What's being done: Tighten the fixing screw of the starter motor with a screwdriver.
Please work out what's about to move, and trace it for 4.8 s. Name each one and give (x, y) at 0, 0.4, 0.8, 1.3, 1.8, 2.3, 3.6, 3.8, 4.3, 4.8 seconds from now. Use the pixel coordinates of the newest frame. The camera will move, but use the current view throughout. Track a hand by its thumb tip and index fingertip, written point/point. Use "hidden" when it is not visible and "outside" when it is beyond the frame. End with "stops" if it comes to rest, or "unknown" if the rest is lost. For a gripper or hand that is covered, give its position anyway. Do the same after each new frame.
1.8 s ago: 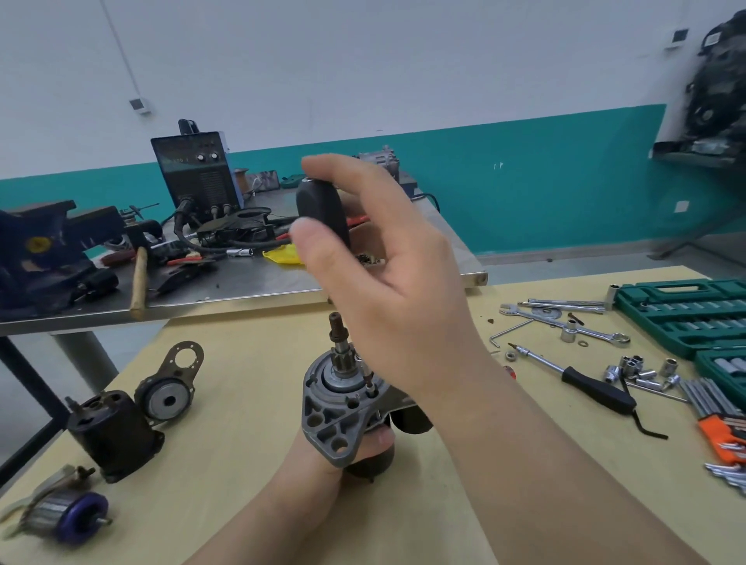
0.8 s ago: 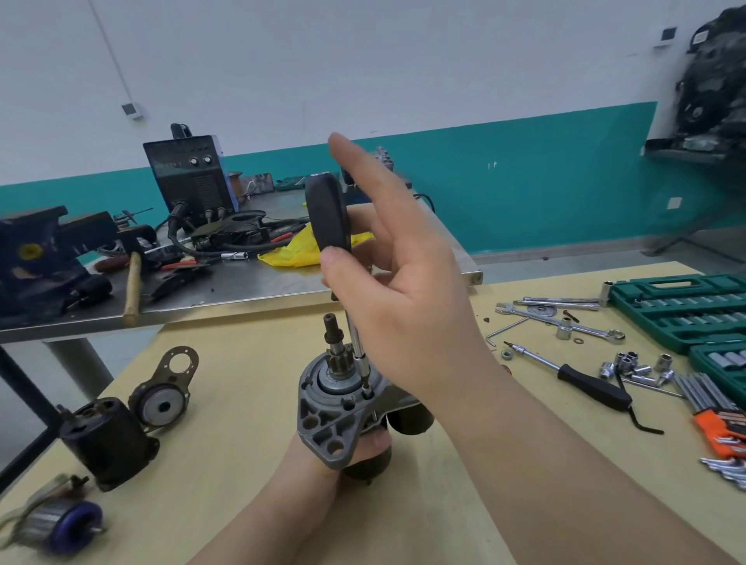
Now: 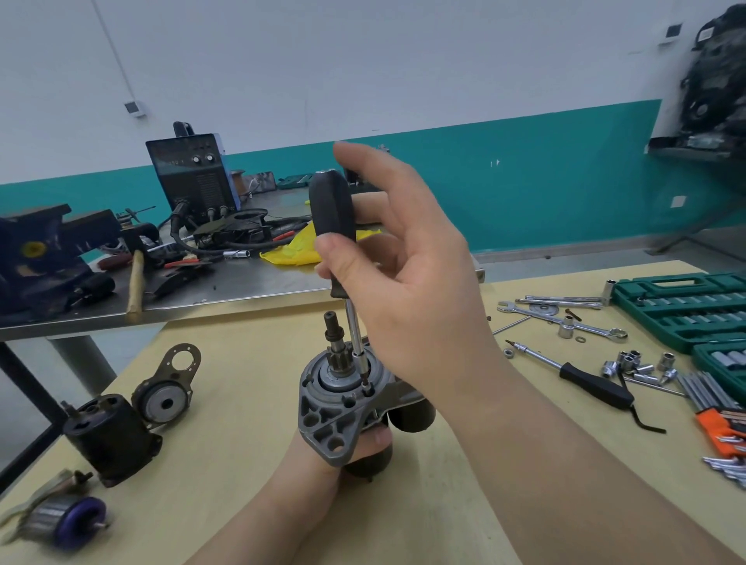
right hand: (328, 236)/(335, 157) (341, 230)/(331, 162) (316, 247)/(323, 160) (318, 241)/(322, 161) (318, 244)/(320, 164) (327, 237)/(325, 160) (328, 236)/(321, 165) (335, 222)/(317, 167) (342, 217)/(320, 165) (340, 222)/(322, 163)

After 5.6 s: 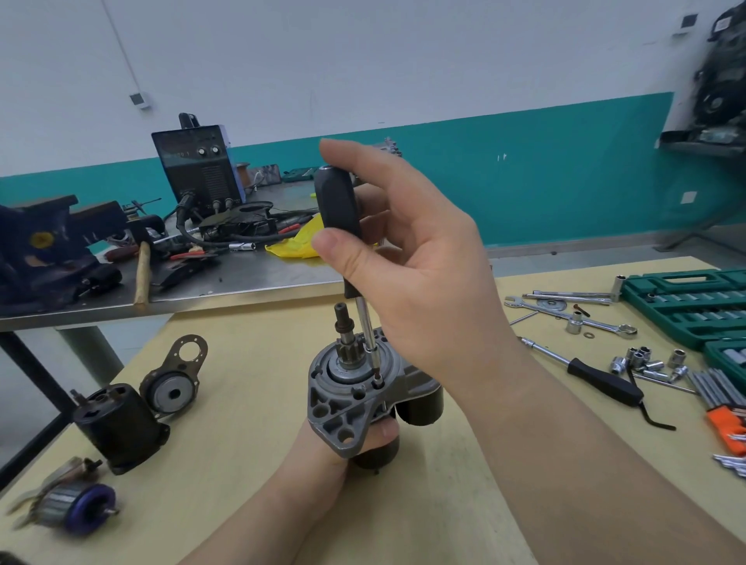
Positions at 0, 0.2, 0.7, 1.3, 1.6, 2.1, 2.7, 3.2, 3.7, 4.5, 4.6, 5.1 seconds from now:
left hand: (394, 431)/(380, 372) (398, 427)/(390, 372) (397, 430)/(384, 371) (394, 430)/(378, 374) (399, 435)/(377, 375) (413, 425)/(377, 382) (395, 438)/(378, 378) (403, 445)/(378, 385) (403, 443)/(387, 372) (404, 421)/(385, 364) (399, 426)/(386, 367) (390, 435)/(380, 375)
right hand: (322, 232)/(326, 154) (353, 212)/(335, 156) (333, 231)/(332, 148) (337, 226)/(336, 148) (349, 213)/(335, 156) (351, 214)/(332, 158) (332, 220)/(335, 155) (335, 215)/(339, 158) (337, 214)/(337, 155) (364, 206)/(341, 159) (344, 212)/(339, 152) (350, 214)/(339, 159)

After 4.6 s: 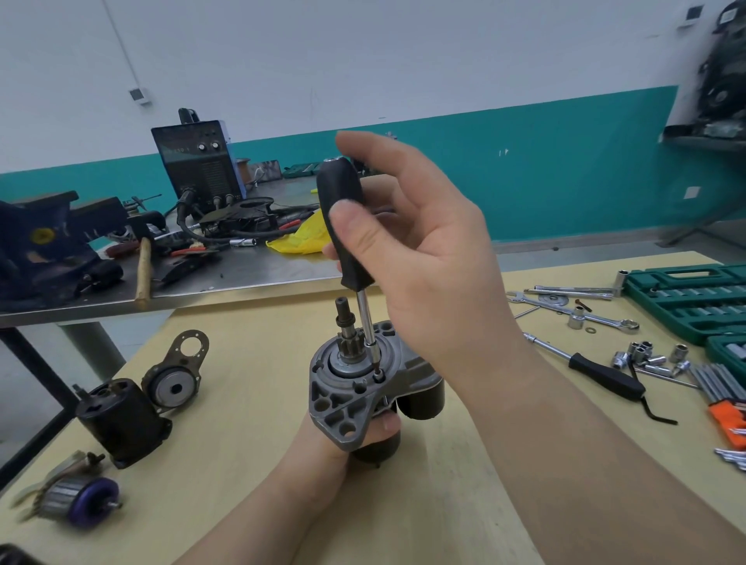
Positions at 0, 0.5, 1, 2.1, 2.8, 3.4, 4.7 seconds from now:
left hand: (400, 421)/(387, 361) (391, 429)/(381, 370) (393, 425)/(377, 372) (415, 435)/(375, 369) (399, 424)/(390, 366) (415, 449)/(377, 375) (406, 436)/(378, 372)

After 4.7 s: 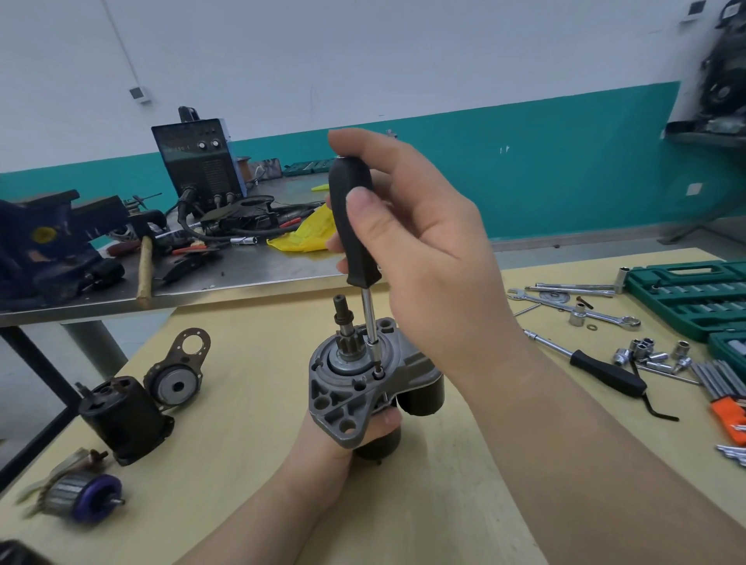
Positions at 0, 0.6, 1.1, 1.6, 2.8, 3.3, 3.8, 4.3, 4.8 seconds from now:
left hand: (407, 432)/(379, 369) (408, 434)/(374, 373) (392, 425)/(369, 393) (389, 420)/(379, 385) (410, 435)/(386, 380) unknown
right hand: (354, 199)/(334, 147) (332, 213)/(332, 149) (328, 213)/(328, 151) (327, 212)/(325, 153) (328, 214)/(319, 153) (334, 203)/(326, 146) (330, 202)/(324, 151) (346, 202)/(323, 159) (351, 200)/(322, 160)

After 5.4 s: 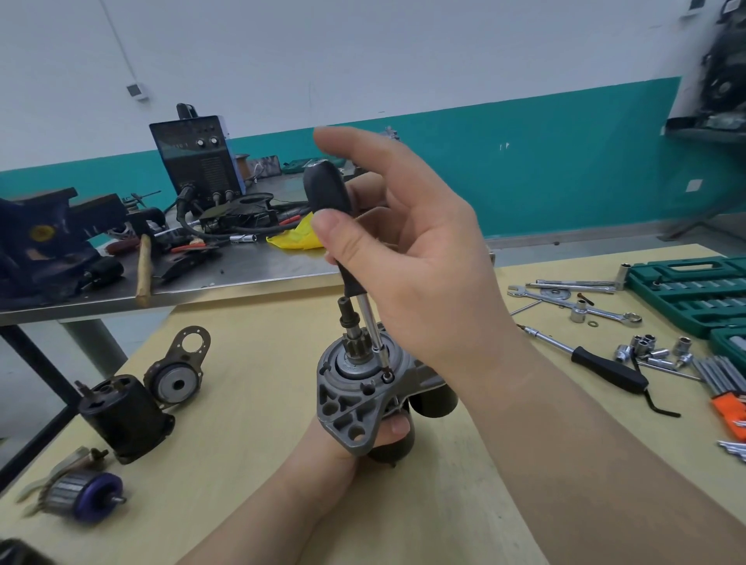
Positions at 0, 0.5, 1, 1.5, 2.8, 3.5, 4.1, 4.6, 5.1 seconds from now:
left hand: (382, 434)/(385, 377) (395, 423)/(378, 388) (421, 436)/(388, 376) (397, 428)/(389, 358) (411, 440)/(384, 364) (420, 421)/(391, 377) (387, 431)/(385, 377) (407, 418)/(379, 389) (379, 431)/(387, 368)
right hand: (322, 215)/(318, 148) (321, 214)/(321, 151) (319, 219)/(317, 153) (324, 213)/(319, 154) (319, 214)/(319, 154) (344, 202)/(322, 159) (320, 220)/(317, 148) (319, 215)/(317, 148) (323, 215)/(314, 151)

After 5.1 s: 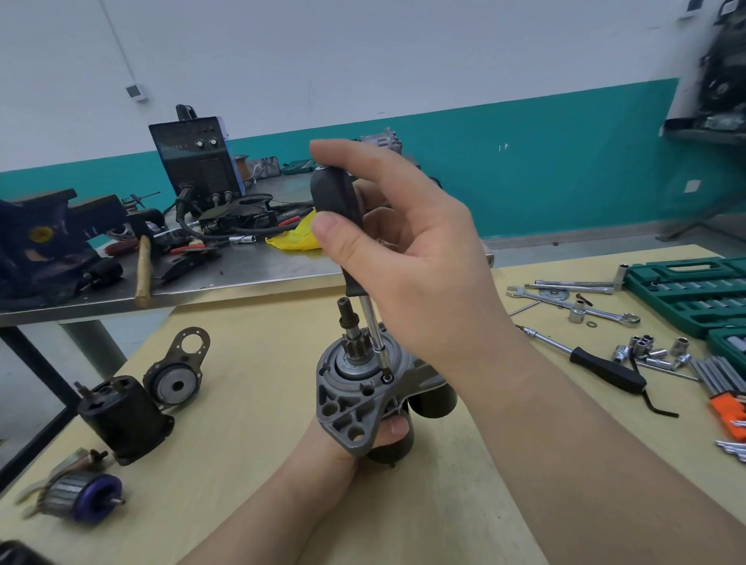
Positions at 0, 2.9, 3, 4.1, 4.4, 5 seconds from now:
left hand: (378, 432)/(387, 368) (405, 440)/(380, 392) (412, 435)/(378, 386) (381, 433)/(377, 376) (395, 432)/(381, 387) (393, 430)/(382, 364)
right hand: (322, 216)/(313, 153) (331, 211)/(326, 159) (331, 210)/(325, 159) (327, 214)/(326, 164) (348, 197)/(323, 163) (327, 221)/(322, 163)

